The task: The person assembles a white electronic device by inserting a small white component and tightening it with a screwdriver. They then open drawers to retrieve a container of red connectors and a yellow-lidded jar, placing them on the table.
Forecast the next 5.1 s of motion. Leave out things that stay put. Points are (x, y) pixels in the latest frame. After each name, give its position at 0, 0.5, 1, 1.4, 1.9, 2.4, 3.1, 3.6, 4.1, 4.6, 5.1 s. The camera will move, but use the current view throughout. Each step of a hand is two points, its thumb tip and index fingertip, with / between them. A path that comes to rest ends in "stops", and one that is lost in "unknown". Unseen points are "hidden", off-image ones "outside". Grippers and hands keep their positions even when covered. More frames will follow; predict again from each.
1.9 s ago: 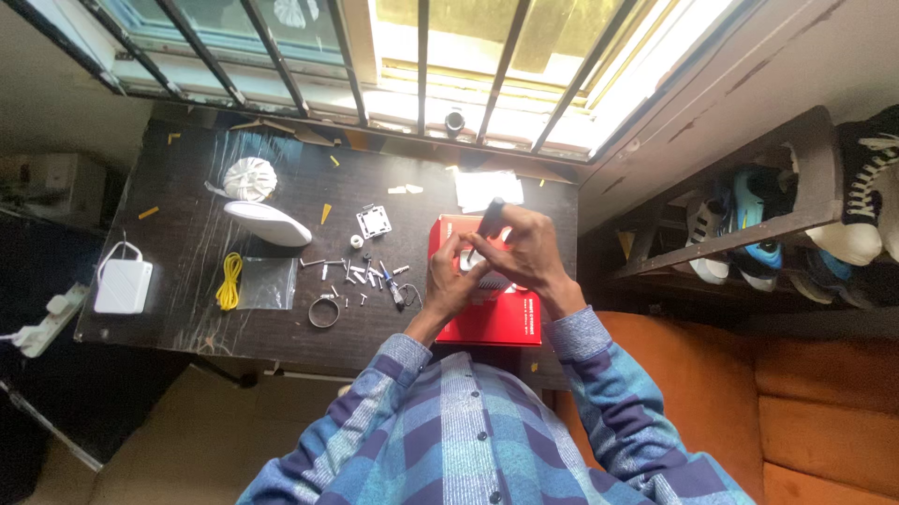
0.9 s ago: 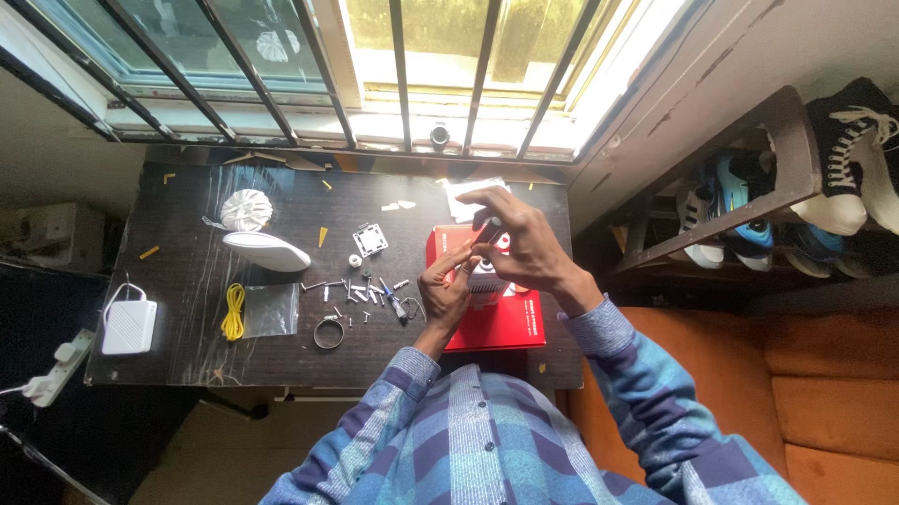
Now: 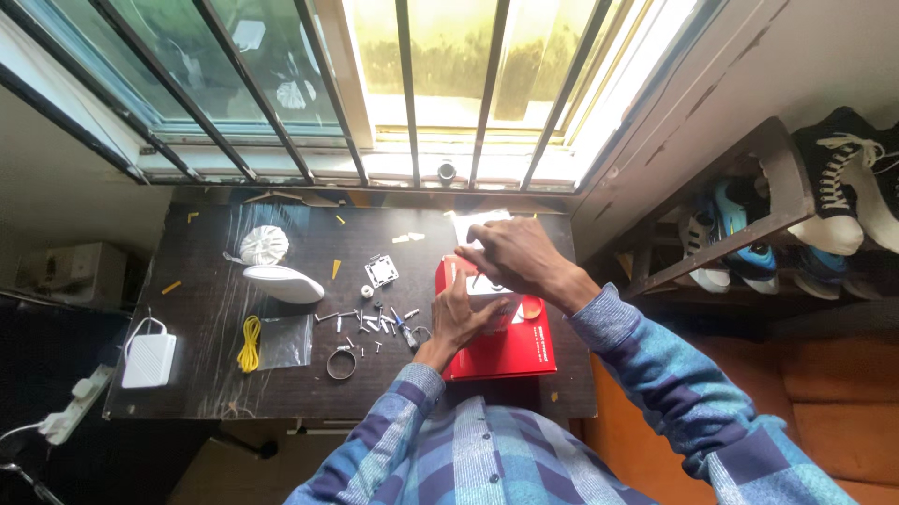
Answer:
white electronic device: (487, 296) (484, 295) (485, 296) (487, 297) (483, 295) (476, 298) stops
right hand: (465, 250)/(480, 245) (467, 263)/(469, 244) (486, 267)/(454, 240) (470, 258)/(462, 243) (472, 268)/(457, 245) (474, 259)/(458, 220) (472, 274)/(478, 271) (457, 295)/(463, 261) (468, 272)/(461, 239) (467, 267)/(475, 247) (466, 271)/(462, 247)

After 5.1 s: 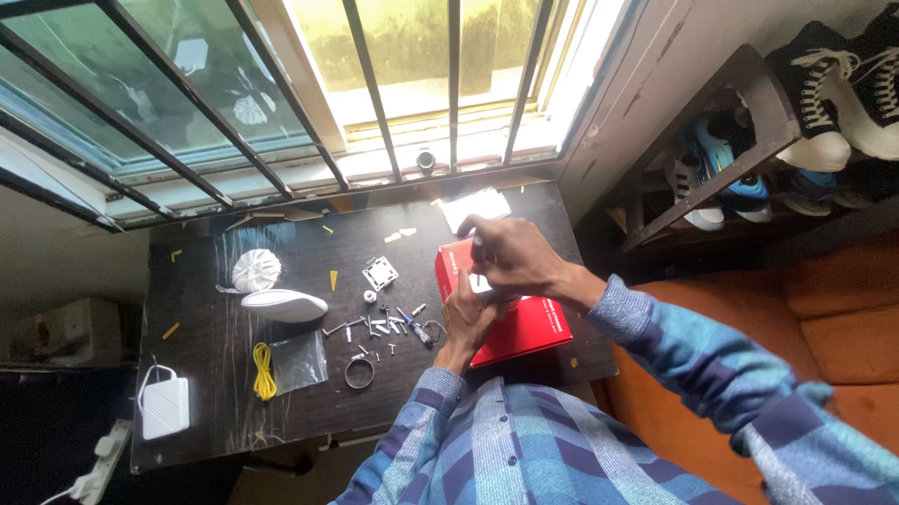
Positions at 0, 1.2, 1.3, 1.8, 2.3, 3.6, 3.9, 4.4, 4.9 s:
white electronic device: (482, 286) (517, 281) (517, 281) (519, 280) (520, 280) (518, 274) (517, 272) (515, 275) (501, 272)
black-handled screwdriver: (478, 250) (562, 237) (562, 237) (558, 237) (552, 242) (545, 249) (542, 248) (551, 245) (532, 253)
left hand: (512, 294)/(481, 275) (534, 289)/(518, 266) (533, 291)/(516, 258) (534, 288)/(515, 267) (536, 288)/(520, 267) (535, 267)/(525, 261) (521, 280)/(501, 238) (523, 284)/(507, 267) (518, 282)/(493, 264)
right hand: (477, 263)/(468, 240) (545, 246)/(540, 242) (543, 247)/(538, 241) (541, 254)/(536, 248) (525, 257)/(547, 244) (533, 262)/(530, 238) (536, 244)/(530, 227) (538, 245)/(533, 211) (514, 236)/(532, 226)

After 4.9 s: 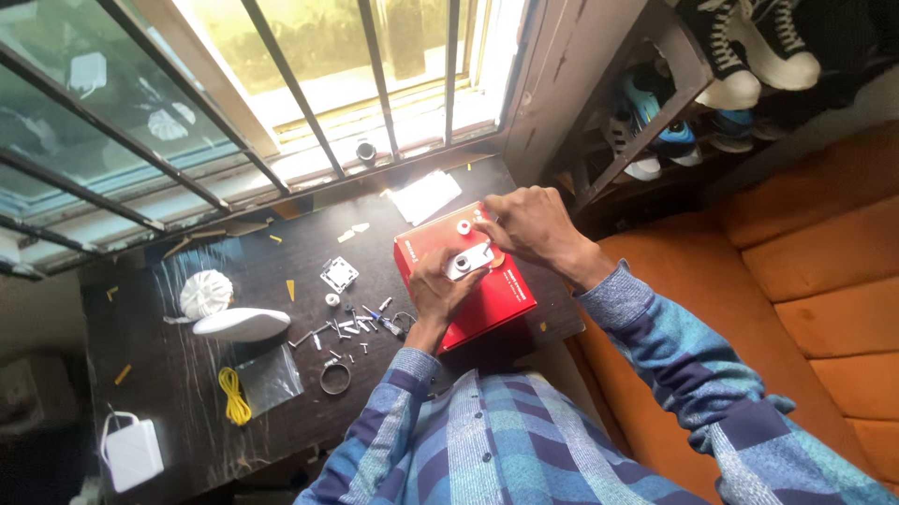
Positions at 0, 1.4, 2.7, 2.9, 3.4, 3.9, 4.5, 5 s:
white electronic device: (469, 261) (478, 267) (484, 272) (486, 272) (473, 278) (424, 363) (413, 378) (416, 373)
black-handled screwdriver: (496, 238) hidden (504, 249) (507, 254) (487, 297) (466, 339) (459, 361) (459, 360)
left hand: (487, 268)/(460, 254) (485, 277)/(467, 262) (504, 276)/(474, 267) (504, 279)/(477, 264) (478, 282)/(466, 270) (427, 367)/(419, 354) (425, 382)/(422, 362) (420, 374)/(420, 364)
right hand: (475, 225)/(492, 212) (489, 232)/(492, 215) (522, 251)/(521, 246) (512, 255)/(534, 249) (525, 252)/(525, 245) (462, 346)/(463, 339) (461, 363)/(461, 358) (459, 370)/(460, 355)

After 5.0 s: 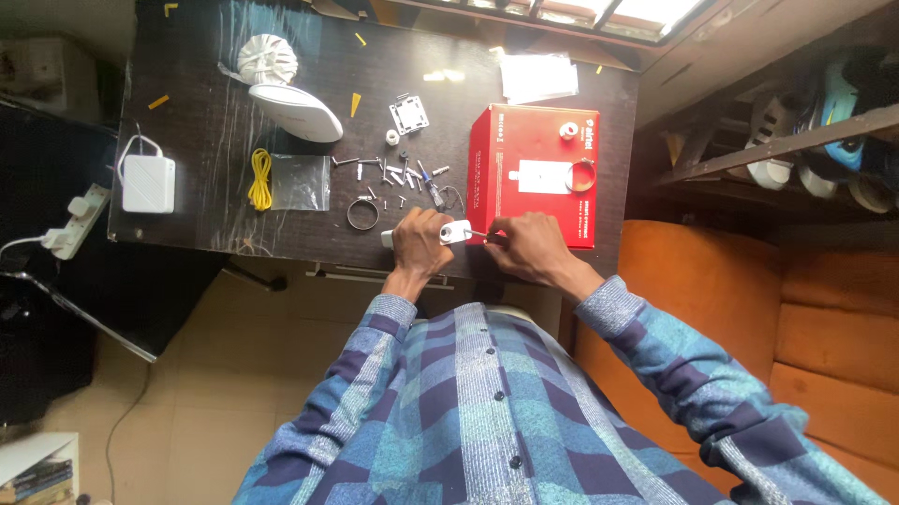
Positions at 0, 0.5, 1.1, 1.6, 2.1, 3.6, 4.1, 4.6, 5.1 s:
white electronic device: (440, 234) (439, 236) (443, 236) (430, 235) (431, 237) (430, 240) (427, 238) (429, 228) (420, 226)
black-handled screwdriver: (493, 238) (498, 231) (497, 235) (491, 241) (488, 241) (487, 245) (488, 243) (485, 240) (458, 243)
left hand: (443, 237)/(448, 227) (446, 238)/(449, 227) (454, 237)/(452, 227) (446, 246)/(453, 231) (442, 241)/(450, 227) (446, 249)/(450, 233) (443, 246)/(447, 232) (420, 235)/(420, 201) (434, 238)/(423, 213)
right hand: (489, 248)/(495, 235) (500, 236)/(504, 233) (500, 238)/(506, 241) (493, 246)/(506, 248) (496, 253)/(504, 250) (495, 253)/(492, 251) (489, 244)/(492, 244) (484, 249)/(484, 239) (456, 251)/(459, 239)

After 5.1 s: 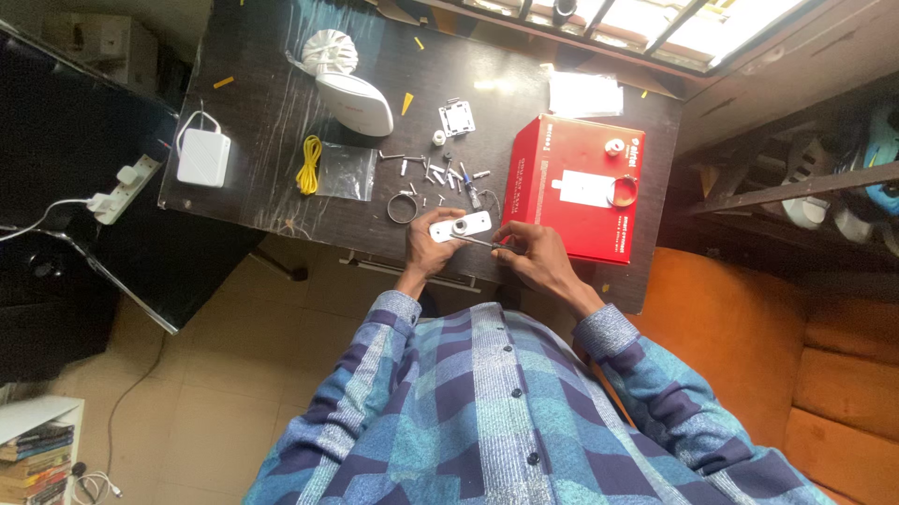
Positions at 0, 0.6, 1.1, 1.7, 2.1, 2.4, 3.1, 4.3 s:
white electronic device: (458, 226) (462, 232) (475, 231) (478, 229) (485, 228) (488, 230) (481, 231) (480, 232)
black-handled screwdriver: (496, 245) (474, 244) (481, 240) (501, 238) (517, 235) (518, 236) (515, 237) (510, 245)
left hand: (471, 240)/(463, 213) (467, 243)/(462, 214) (478, 239)/(479, 218) (487, 236)/(496, 220) (494, 237)/(509, 217) (499, 240)/(511, 222) (497, 236)/(504, 221) (499, 242)/(504, 225)
right hand: (494, 253)/(497, 241) (478, 253)/(478, 241) (487, 250)/(481, 246) (509, 252)/(508, 246) (526, 244)/(526, 240) (532, 246)/(527, 243) (519, 245)/(511, 234) (521, 251)/(521, 247)

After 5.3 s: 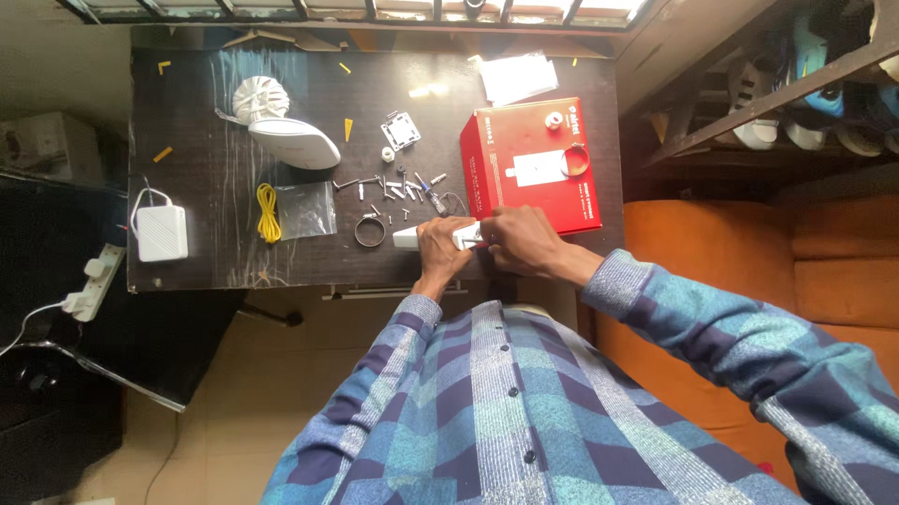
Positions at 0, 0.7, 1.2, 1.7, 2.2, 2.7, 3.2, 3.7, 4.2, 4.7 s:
white electronic device: (448, 237) (453, 236) (459, 216) (538, 185) (533, 159) stops
black-handled screwdriver: (482, 243) (488, 245) (532, 220) (581, 195) (585, 186) (600, 189) (586, 216) (593, 206) (589, 220) (583, 239)
left hand: (468, 243)/(473, 222) (472, 243)/(475, 224) (461, 227)/(459, 199) (541, 219)/(554, 184) (513, 223)/(533, 161) (552, 220)/(553, 166) (569, 226)/(571, 202) (485, 260)/(482, 239) (447, 317)/(441, 292) (440, 340)/(430, 331)
right hand: (498, 248)/(492, 239) (492, 251)/(493, 237) (540, 219)/(528, 218) (574, 177)/(574, 200) (570, 192)/(563, 195) (609, 195)/(589, 187) (581, 220)/(590, 216) (603, 208)/(602, 203) (519, 254)/(519, 249) (470, 318)/(468, 314)

